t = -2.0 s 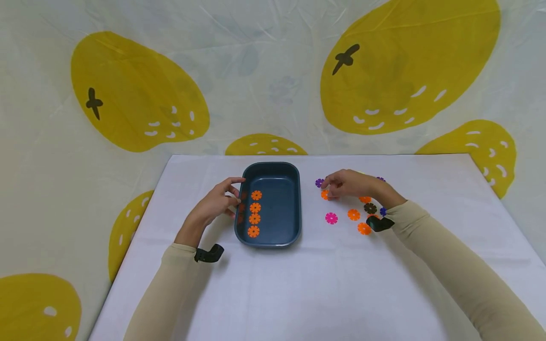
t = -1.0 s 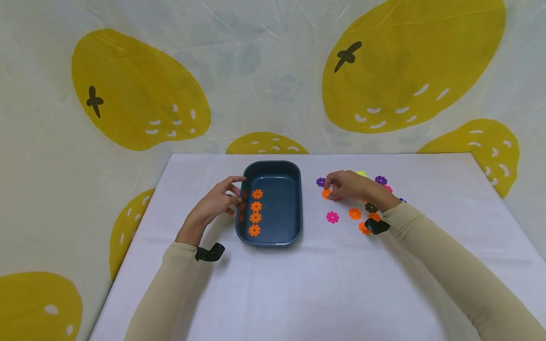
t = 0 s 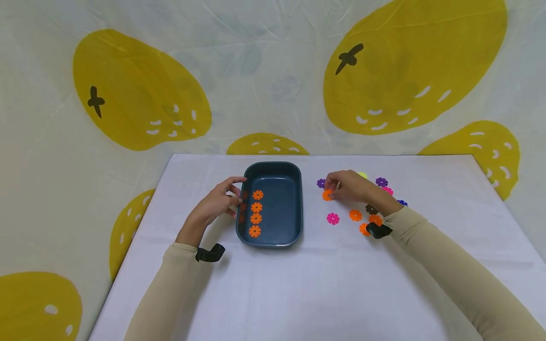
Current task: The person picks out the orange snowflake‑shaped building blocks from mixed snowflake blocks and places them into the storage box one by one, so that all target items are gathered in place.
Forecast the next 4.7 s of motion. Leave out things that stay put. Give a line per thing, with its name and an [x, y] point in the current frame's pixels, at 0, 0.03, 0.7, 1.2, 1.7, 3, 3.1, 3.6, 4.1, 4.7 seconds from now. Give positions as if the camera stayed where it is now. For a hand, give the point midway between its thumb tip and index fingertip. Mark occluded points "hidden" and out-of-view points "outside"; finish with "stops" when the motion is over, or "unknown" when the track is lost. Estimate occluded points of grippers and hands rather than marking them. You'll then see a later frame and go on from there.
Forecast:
orange snowflake block: [328, 195] [328, 195] [326, 198] [325, 195] [320, 188] [302, 179] [300, 179] [293, 178] [285, 178] [277, 180]
right hand: [335, 194] [335, 194] [333, 198] [332, 194] [328, 188] [310, 178] [308, 177] [299, 177] [290, 178] [282, 179]

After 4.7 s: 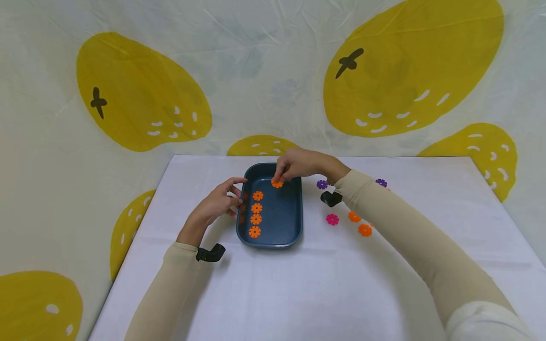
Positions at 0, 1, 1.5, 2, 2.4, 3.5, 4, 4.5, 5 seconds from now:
orange snowflake block: [277, 182] [264, 187] stops
right hand: [283, 181] [272, 187] [269, 188] [268, 188] [273, 186] [290, 183] [309, 187] [323, 194] [336, 202]

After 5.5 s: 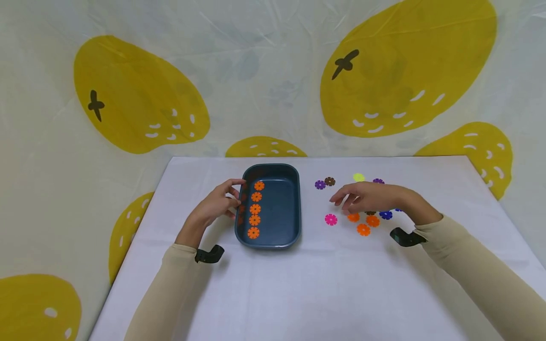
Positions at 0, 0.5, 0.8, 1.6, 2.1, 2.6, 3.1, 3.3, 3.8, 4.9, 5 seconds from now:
right hand: [346, 209] [355, 219] [361, 223] [371, 231] [370, 232] stops

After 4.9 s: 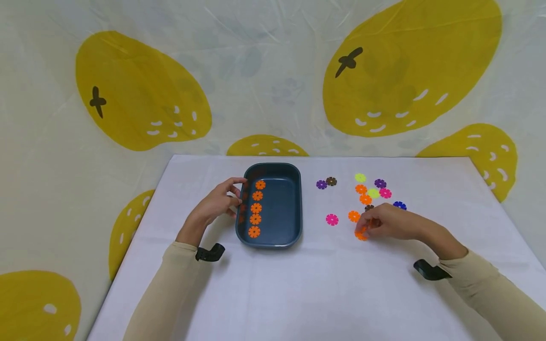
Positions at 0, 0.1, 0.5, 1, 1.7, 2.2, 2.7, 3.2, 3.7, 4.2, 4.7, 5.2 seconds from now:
orange snowflake block: [362, 234] [359, 233] [355, 230] [348, 221] [339, 214] [330, 210] [322, 206] [313, 204] [303, 204] [295, 206] [289, 208] [284, 210]
right hand: [369, 235] [368, 233] [367, 231] [359, 223] [349, 215] [339, 211] [331, 208] [321, 208] [313, 208] [305, 209] [299, 211] [292, 213]

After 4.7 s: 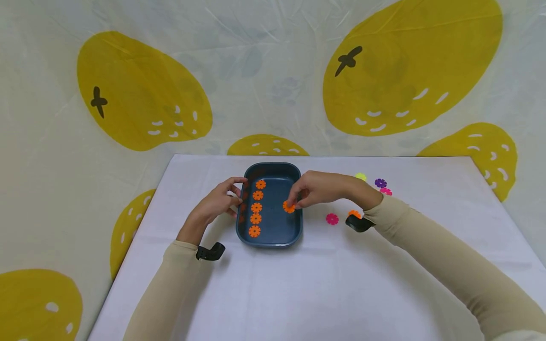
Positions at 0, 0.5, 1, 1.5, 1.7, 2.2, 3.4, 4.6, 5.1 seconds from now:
orange snowflake block: [289, 207] [284, 209] [279, 215] [275, 219] [274, 221] [272, 228] [269, 233] stops
right hand: [299, 209] [292, 211] [286, 216] [281, 220] [280, 222] [278, 229] [277, 229] [303, 212] [321, 212]

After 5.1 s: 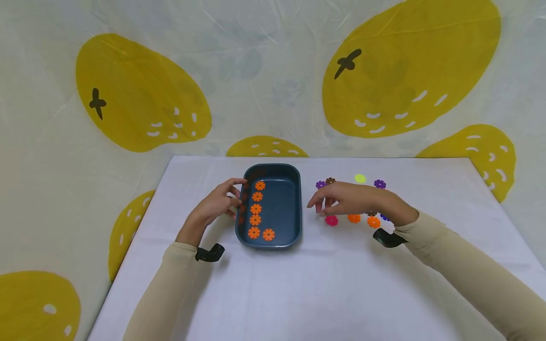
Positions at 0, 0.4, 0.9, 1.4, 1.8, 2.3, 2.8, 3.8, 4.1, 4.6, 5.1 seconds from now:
right hand: [321, 214] [332, 216] [345, 219] [353, 220] [359, 220] [361, 220] [359, 218] [361, 218] [363, 220] [362, 220] [357, 217]

